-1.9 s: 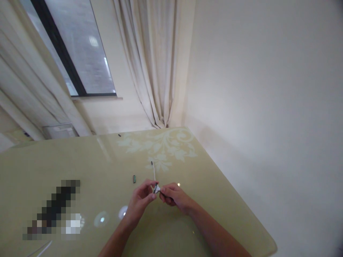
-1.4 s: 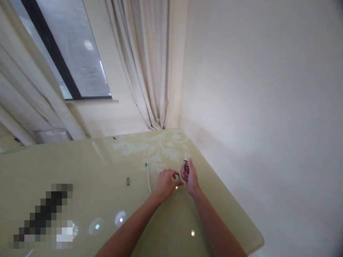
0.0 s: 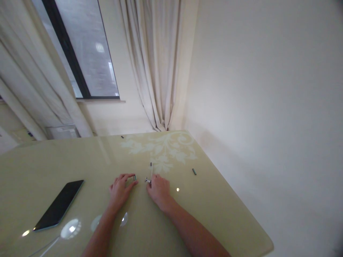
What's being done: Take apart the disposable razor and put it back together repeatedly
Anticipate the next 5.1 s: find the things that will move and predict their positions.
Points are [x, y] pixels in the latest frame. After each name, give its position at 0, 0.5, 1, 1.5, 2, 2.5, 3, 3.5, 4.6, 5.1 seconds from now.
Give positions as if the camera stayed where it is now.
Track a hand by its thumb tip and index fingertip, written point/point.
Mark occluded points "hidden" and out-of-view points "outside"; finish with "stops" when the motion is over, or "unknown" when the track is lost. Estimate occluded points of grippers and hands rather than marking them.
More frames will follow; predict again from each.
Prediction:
razor handle: [150, 181] [165, 184] [171, 187] [168, 188] [163, 192] [162, 193] [162, 193] [162, 193] [199, 167] [196, 168]
razor blade cartridge: [135, 178] [148, 183] [161, 192] [163, 193] [158, 188] [158, 189] [157, 189] [158, 190] [195, 159] [192, 162]
white toothbrush: [152, 171] [152, 171] [152, 171] [152, 171] [152, 171] [152, 171] [152, 171] [152, 171] [152, 171] [158, 173]
left hand: [135, 180]/[135, 175] [151, 186]/[148, 179] [162, 199]/[159, 187] [164, 201]/[163, 190] [156, 195]/[158, 186] [158, 196]/[159, 186] [157, 197]/[158, 187] [160, 197]/[159, 189] [152, 185]/[147, 187] [150, 186]/[148, 193]
right hand: [149, 183]/[152, 181] [155, 186]/[159, 192] [162, 191]/[161, 196] [163, 193]/[164, 195] [165, 190]/[164, 206] [163, 192]/[161, 207] [163, 191]/[159, 207] [162, 192]/[163, 210] [195, 165]/[195, 165] [195, 169]/[196, 169]

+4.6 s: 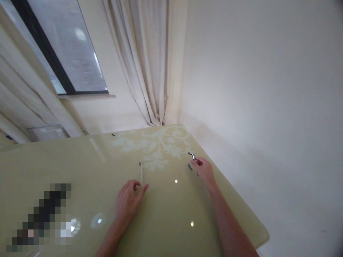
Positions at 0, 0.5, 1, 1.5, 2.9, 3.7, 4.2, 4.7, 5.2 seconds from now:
razor blade cartridge: [190, 167] [190, 167] [186, 168] [184, 168] [157, 195] [154, 191] [145, 187] [142, 185] [141, 185]
white toothbrush: [141, 176] [145, 175] [192, 157] [203, 154] hidden [157, 180] [152, 188] [150, 186] [150, 185]
left hand: [147, 184]/[141, 186] [145, 185]/[143, 192] [187, 169]/[187, 175] [186, 170]/[183, 168] [157, 198]/[157, 185] [156, 197]/[154, 185] [147, 189]/[147, 178] [143, 189]/[145, 179] [142, 189]/[143, 179]
right hand: [190, 160]/[191, 159] [192, 163]/[192, 163] [189, 157]/[186, 163] [198, 153]/[194, 160] unknown

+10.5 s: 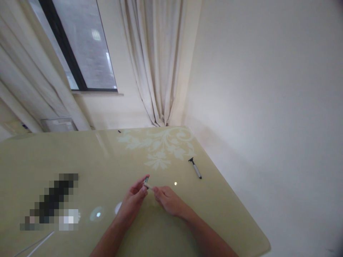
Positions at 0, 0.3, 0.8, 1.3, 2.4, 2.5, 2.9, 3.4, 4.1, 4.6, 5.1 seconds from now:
razor handle: [196, 169] [196, 169] [196, 169] [196, 169] [196, 169] [196, 169] [193, 166] [147, 169] [145, 175] stops
razor blade cartridge: [146, 181] [148, 184] [166, 182] [188, 168] [185, 167] [178, 168] [136, 178] [132, 177] stops
razor blade cartridge: [191, 159] [191, 159] [191, 159] [191, 159] [191, 159] [191, 159] [189, 160] [145, 162] stops
white toothbrush: [152, 188] [154, 183] [195, 156] [204, 161] [204, 161] [202, 163] [202, 163] [202, 163] [200, 162] [153, 168] [156, 173]
left hand: [147, 186]/[148, 176] [148, 188]/[149, 179] [167, 187]/[165, 176] [187, 171]/[185, 165] [182, 170]/[181, 167] [176, 170]/[174, 167] [134, 180]/[135, 174] [133, 179]/[134, 174] [132, 178]/[133, 172] stops
right hand: [153, 186]/[160, 200] [155, 183]/[158, 197] [192, 157]/[187, 160] [200, 164]/[198, 165] [201, 163]/[200, 162] [199, 163]/[198, 163] [194, 167]/[193, 169] [150, 172]/[148, 171] [203, 165]/[202, 161] [159, 173]/[154, 169] [163, 176]/[164, 173]

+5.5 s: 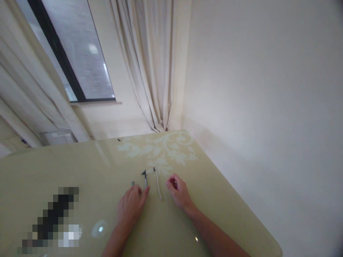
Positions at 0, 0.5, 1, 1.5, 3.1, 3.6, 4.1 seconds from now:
razor handle: [146, 181] [164, 194] [160, 195] [160, 197] [179, 178] [170, 191] [169, 203]
razor blade cartridge: [133, 184] [133, 184] [133, 184] [133, 184] [132, 185] [158, 199] [160, 200]
razor blade cartridge: [144, 172] [163, 177] [154, 193] [153, 196] [184, 172] stops
left hand: [145, 187]/[141, 197] [162, 201]/[159, 208] [153, 197]/[156, 187] [152, 200]/[156, 190] [130, 187]/[132, 182] [160, 202]/[159, 191] [159, 201]/[162, 199]
right hand: [167, 181]/[168, 184] [163, 182]/[160, 188] [159, 196]/[157, 204] [161, 194]/[161, 206] [180, 171]/[179, 183] [157, 198]/[158, 198] [162, 201]/[158, 200]

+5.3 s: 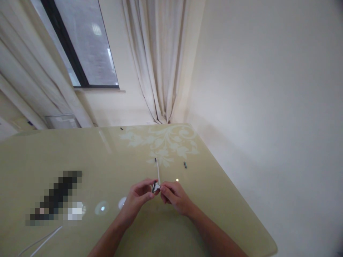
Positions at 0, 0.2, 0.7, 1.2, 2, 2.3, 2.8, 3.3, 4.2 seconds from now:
razor handle: [160, 188] [159, 189] [161, 188] [164, 187] [198, 162] [197, 161] [199, 165] stops
razor blade cartridge: [154, 188] [154, 188] [154, 187] [156, 184] [192, 153] [191, 156] stops
razor blade cartridge: [185, 165] [185, 165] [185, 165] [185, 165] [185, 165] [185, 165] [183, 164] [170, 173] [165, 186]
white toothbrush: [158, 171] [158, 171] [158, 171] [158, 171] [158, 171] [160, 169] [207, 155] [196, 161] [172, 174]
left hand: [155, 194]/[156, 182] [155, 195]/[156, 184] [158, 193]/[157, 187] [157, 190]/[157, 181] [154, 177]/[153, 185] [161, 174]/[159, 181] [184, 165]/[183, 165] [171, 175]/[170, 169] [165, 189]/[165, 181]
right hand: [161, 186]/[156, 197] [160, 189]/[161, 202] [159, 188]/[162, 201] [159, 187]/[160, 196] [195, 158]/[194, 160] [194, 159]/[193, 161] [200, 154]/[195, 161] unknown

